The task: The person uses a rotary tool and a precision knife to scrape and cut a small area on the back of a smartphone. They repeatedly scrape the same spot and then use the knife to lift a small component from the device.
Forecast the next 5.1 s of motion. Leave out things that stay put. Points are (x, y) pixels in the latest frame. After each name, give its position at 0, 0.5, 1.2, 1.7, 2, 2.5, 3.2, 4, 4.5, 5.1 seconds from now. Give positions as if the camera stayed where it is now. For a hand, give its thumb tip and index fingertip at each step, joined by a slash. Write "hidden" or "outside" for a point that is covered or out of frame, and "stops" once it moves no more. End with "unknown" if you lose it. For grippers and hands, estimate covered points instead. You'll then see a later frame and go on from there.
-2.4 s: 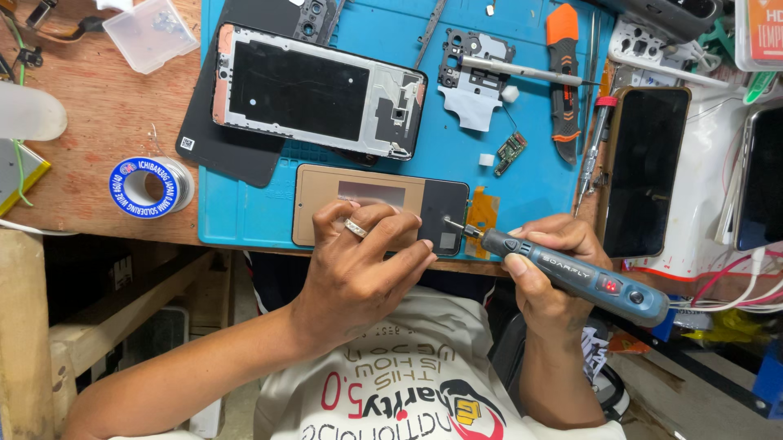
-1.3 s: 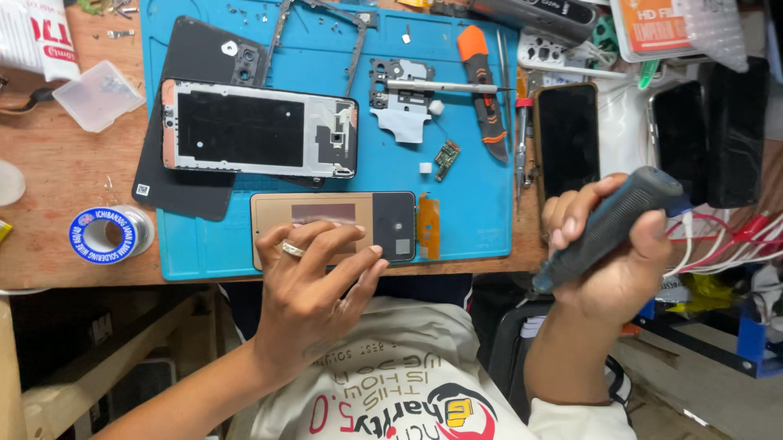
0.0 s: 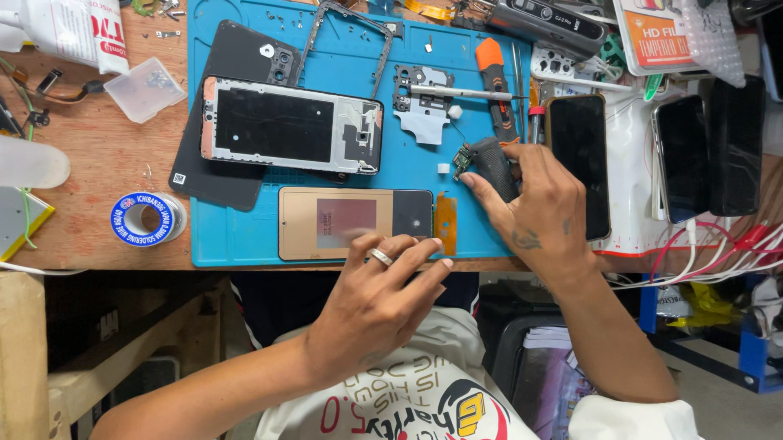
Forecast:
blue-gray rotary tool: (494, 169) hidden hidden (486, 148) (486, 148) (486, 148) (486, 148) (581, 158) (585, 159) (587, 168)
small white foam cube: (443, 169) (443, 169) (443, 166) hidden hidden hidden (476, 112) (463, 110) stops
left hand: (436, 294)/(446, 263) (397, 271)/(402, 252) (369, 263)/(370, 256) (377, 251)/(378, 245) (376, 247)/(377, 239) (376, 245)/(377, 242) (384, 252)/(385, 236) (419, 275)/(418, 247) (388, 250)/(389, 225) (388, 274)/(377, 219)
right hand: (466, 178)/(506, 149) (453, 177)/(456, 159) (449, 180)/(448, 167) (428, 242)/(421, 227) (424, 224)/(425, 216) (427, 216)/(431, 208) (477, 117)/(501, 128) (582, 168)/(582, 137) (675, 127)/(594, 115) (656, 147)/(590, 131)

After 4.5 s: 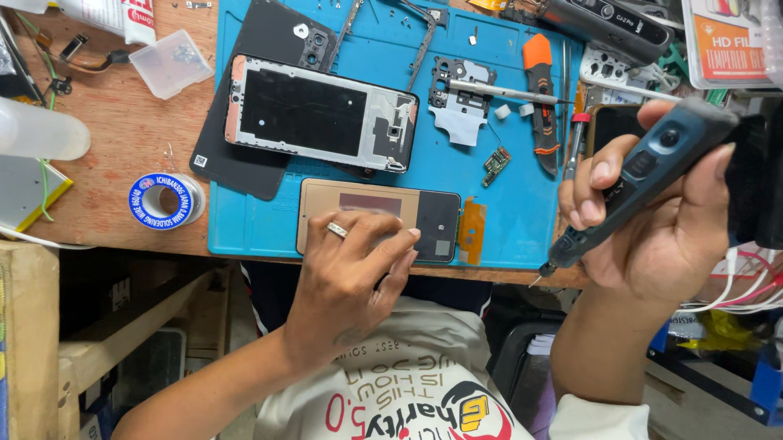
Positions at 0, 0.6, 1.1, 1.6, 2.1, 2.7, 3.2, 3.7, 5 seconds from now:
blue-gray rotary tool: (636, 186) (636, 195) (637, 214) (590, 257) (489, 250) (512, 234) (512, 221) (513, 221) (528, 221)
copper-backed phone display panel with orange flex cable: (379, 222) (380, 223) (378, 231) (376, 234) (377, 238) (383, 231) (389, 233) (390, 234) (391, 243)
left hand: (410, 258)/(414, 233) (407, 282)/(401, 225) (407, 279)/(397, 219) (407, 288)/(399, 213) (405, 286)/(402, 211) (410, 287)/(405, 210) (414, 279)/(409, 211) (418, 277)/(414, 205) (427, 282)/(424, 195)
right hand: (740, 159)/(649, 137) (714, 178)/(640, 153) (724, 199)/(643, 161) (523, 255)/(533, 235) (455, 256)/(487, 206) (477, 243)/(504, 193) (477, 236)/(501, 182) (476, 236)/(499, 181) (488, 230)/(512, 192)

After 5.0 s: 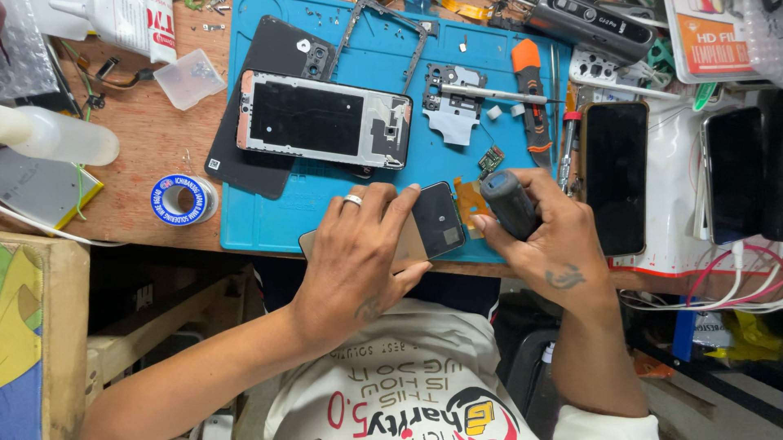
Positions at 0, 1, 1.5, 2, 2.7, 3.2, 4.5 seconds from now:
blue-gray rotary tool: (510, 204) (612, 222) (580, 205) (615, 230) (596, 237) (592, 232) (578, 242)
copper-backed phone display panel with orange flex cable: (384, 232) (386, 220) (383, 222) (393, 215) (396, 222) (380, 225) (355, 226)
left hand: (420, 269)/(413, 185) (420, 265)/(419, 186) (420, 267)/(416, 188) (437, 280)/(436, 244) (429, 251)/(433, 217) (421, 228)/(466, 199) (337, 35)/(328, 36)
right hand: (477, 218)/(498, 182) (670, 223)/(611, 214) (635, 211)/(587, 196) (688, 252)/(622, 219) (673, 221)/(615, 208) (667, 244)/(605, 207) (549, 246)/(564, 219)

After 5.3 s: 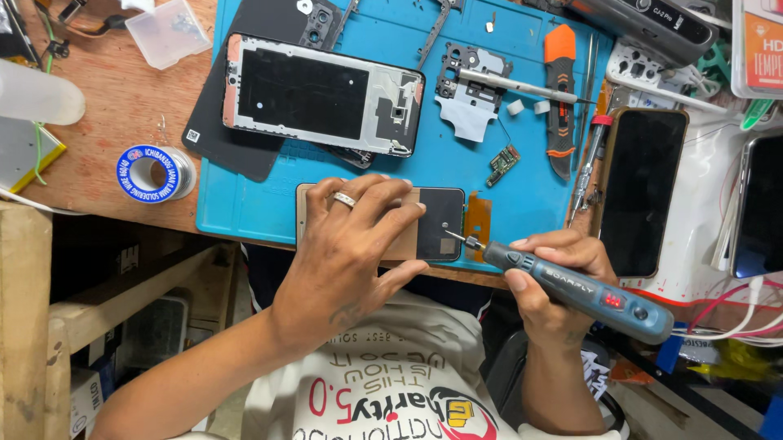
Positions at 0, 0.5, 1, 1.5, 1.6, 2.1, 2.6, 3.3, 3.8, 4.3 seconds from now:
blue-gray rotary tool: (575, 288) (576, 265) stops
right hand: (517, 267)/(548, 252) (517, 252)/(542, 241) stops

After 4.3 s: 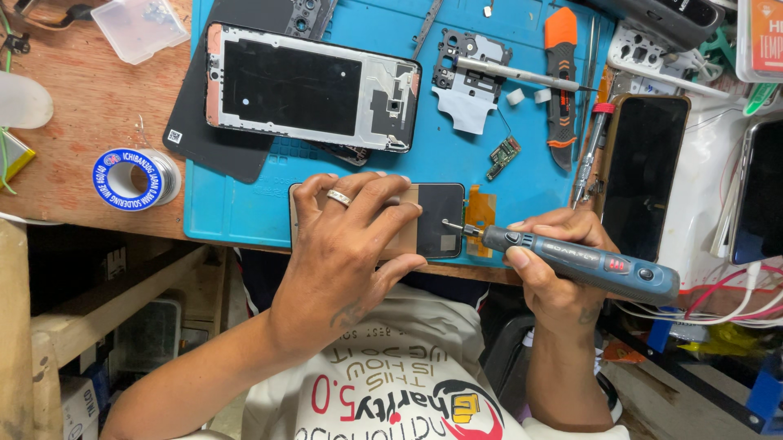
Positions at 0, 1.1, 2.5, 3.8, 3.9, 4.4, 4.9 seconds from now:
blue-gray rotary tool: (579, 263) (581, 263) (507, 334) stops
right hand: (518, 248)/(540, 242) (521, 252)/(546, 240) (464, 295)/(508, 297) stops

